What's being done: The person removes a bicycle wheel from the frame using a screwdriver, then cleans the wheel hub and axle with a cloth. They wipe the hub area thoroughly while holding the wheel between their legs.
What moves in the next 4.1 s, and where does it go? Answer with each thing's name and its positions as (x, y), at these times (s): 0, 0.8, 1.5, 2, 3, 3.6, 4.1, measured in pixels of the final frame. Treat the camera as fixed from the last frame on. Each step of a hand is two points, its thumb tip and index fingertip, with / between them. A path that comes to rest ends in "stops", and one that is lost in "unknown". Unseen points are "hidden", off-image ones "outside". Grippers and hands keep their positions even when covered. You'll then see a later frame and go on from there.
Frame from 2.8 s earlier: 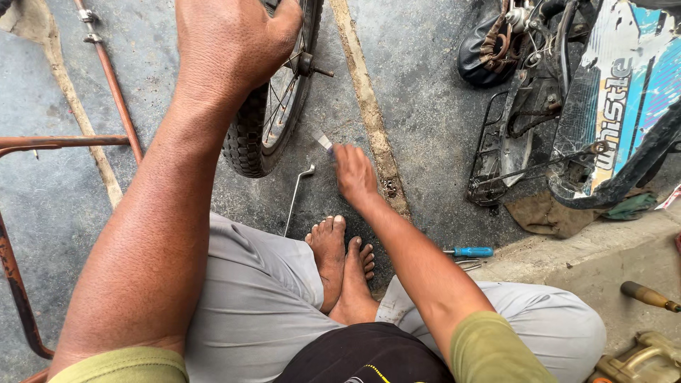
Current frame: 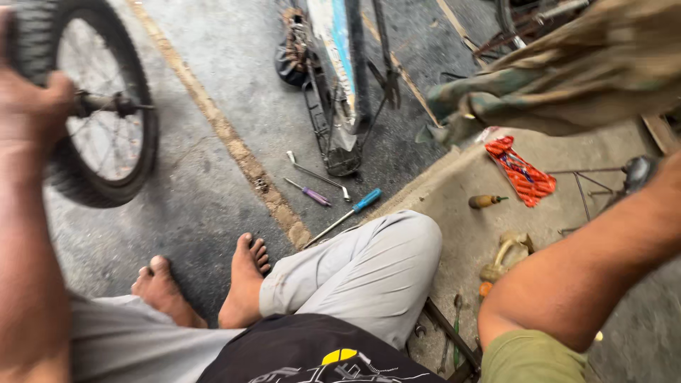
small bicycle wheel with knobby grey tire: hidden (89, 171) (55, 161) (72, 181) (165, 149) (171, 160) (161, 187)
camouflage cloth rag: (553, 74) (203, 140) (205, 200) (139, 106) (228, 186) (235, 126) (248, 203)
right hand: (582, 82)/(619, 66) (206, 179)/(200, 135) (179, 181)/(188, 174) (160, 193)/(138, 158) (213, 165)/(217, 166) (237, 150)/(235, 134) (227, 165)/(233, 169)

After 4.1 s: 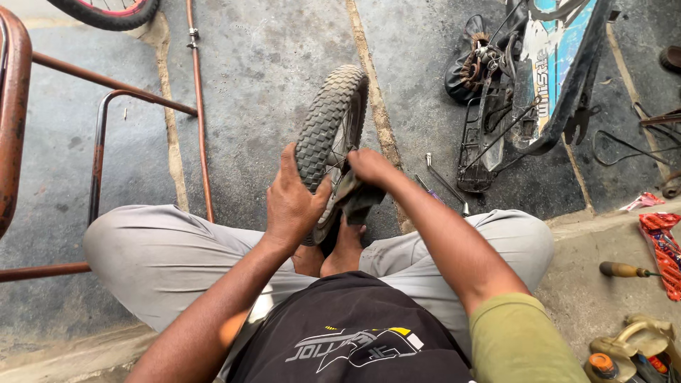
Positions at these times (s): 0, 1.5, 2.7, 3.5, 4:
small bicycle wheel with knobby grey tire: (333, 149) (334, 141) (334, 128) (313, 178) (317, 180)
camouflage cloth rag: (356, 197) hidden (377, 174) (348, 170) (358, 207)
left hand: (328, 177)/(292, 141) (334, 133)/(298, 95) (325, 119)/(295, 79) (295, 184)/(293, 178) (292, 183)/(292, 182)
right hand: (353, 158)/(355, 164) (348, 153)/(352, 156) (390, 133)/(386, 141) (354, 194)/(351, 176) (355, 179)/(352, 174)

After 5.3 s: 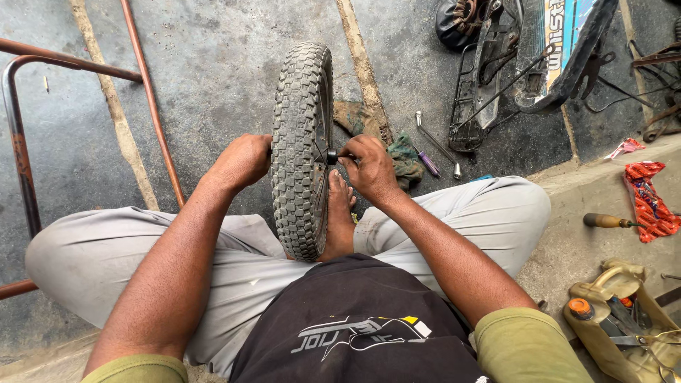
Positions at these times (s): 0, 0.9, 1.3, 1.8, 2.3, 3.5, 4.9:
small bicycle wheel with knobby grey tire: (302, 152) (303, 155) (315, 154) stops
left hand: (272, 151)/(272, 150) (276, 155)/(274, 149) (284, 159)/(278, 152) stops
right hand: (343, 160)/(346, 156) (394, 133)/(398, 132) (345, 168)/(345, 154) (347, 159)/(352, 154) (368, 150)/(376, 150) (362, 150)/(363, 155) (378, 164)/(385, 156)

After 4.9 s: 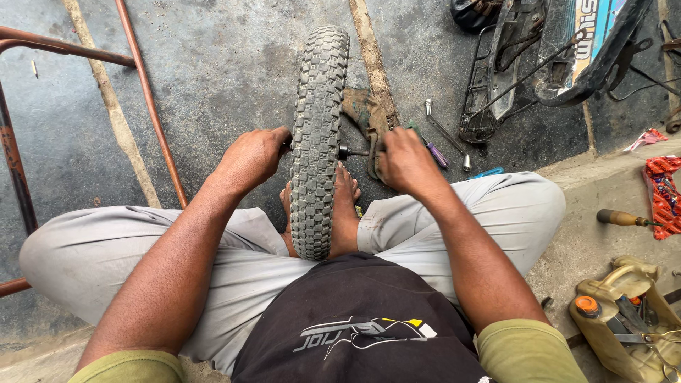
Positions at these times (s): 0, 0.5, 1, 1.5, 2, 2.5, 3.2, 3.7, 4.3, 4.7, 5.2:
camouflage cloth rag: (370, 122) (370, 122) (370, 122) (370, 122) (370, 122) (370, 122) (370, 122) (379, 130) (365, 96) (349, 133) (352, 167)
right hand: (384, 154)/(391, 145) (360, 150)/(361, 143) (354, 158)/(355, 150) (359, 148)/(367, 147) (449, 143)/(460, 136) (400, 59)/(410, 45) outside (386, 178)/(402, 161) (357, 178)/(358, 139) (361, 165)/(356, 146) (353, 141)/(358, 151)

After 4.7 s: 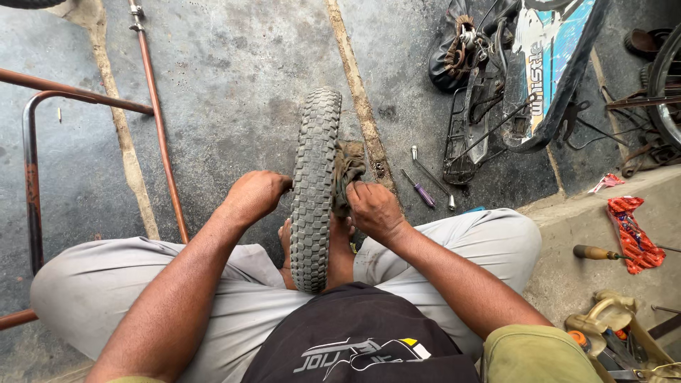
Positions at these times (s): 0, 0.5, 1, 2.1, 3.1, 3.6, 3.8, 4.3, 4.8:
camouflage cloth rag: (347, 173) (348, 204) (371, 173) (356, 187) (357, 165) (358, 166) (359, 175) (361, 175) (357, 164)
right hand: (356, 203)/(351, 186) (348, 182)/(353, 191) (382, 173)/(378, 156) (362, 222)/(349, 211) (352, 210)/(347, 181) (349, 194)/(350, 188) (350, 182)/(353, 187) (373, 170)/(377, 170) (348, 196)/(344, 177)

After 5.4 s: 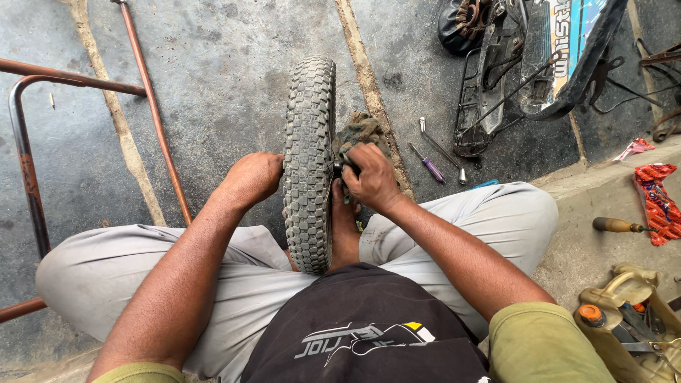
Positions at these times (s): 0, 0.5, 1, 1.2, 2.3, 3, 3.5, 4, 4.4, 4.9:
camouflage cloth rag: (360, 141) (370, 155) (362, 143) (360, 141) (372, 155) (381, 163) (381, 163) (375, 164) (366, 155) (372, 144)
left hand: (275, 171)/(279, 171) (281, 169)/(281, 170) (283, 168)/(282, 169) (285, 170)/(283, 171) (289, 168)/(287, 166) (292, 169)/(286, 166) (287, 166)/(287, 167) (284, 156)/(283, 177) (283, 151)/(281, 178) (290, 161)/(290, 175)
right hand: (348, 166)/(351, 163) (391, 145)/(399, 145) (348, 178)/(349, 164) (349, 178)/(353, 174) (360, 178)/(358, 158) (350, 167)/(356, 163) (405, 155)/(426, 153) (380, 187)/(388, 184) (388, 142)/(393, 152) (356, 169)/(362, 162)

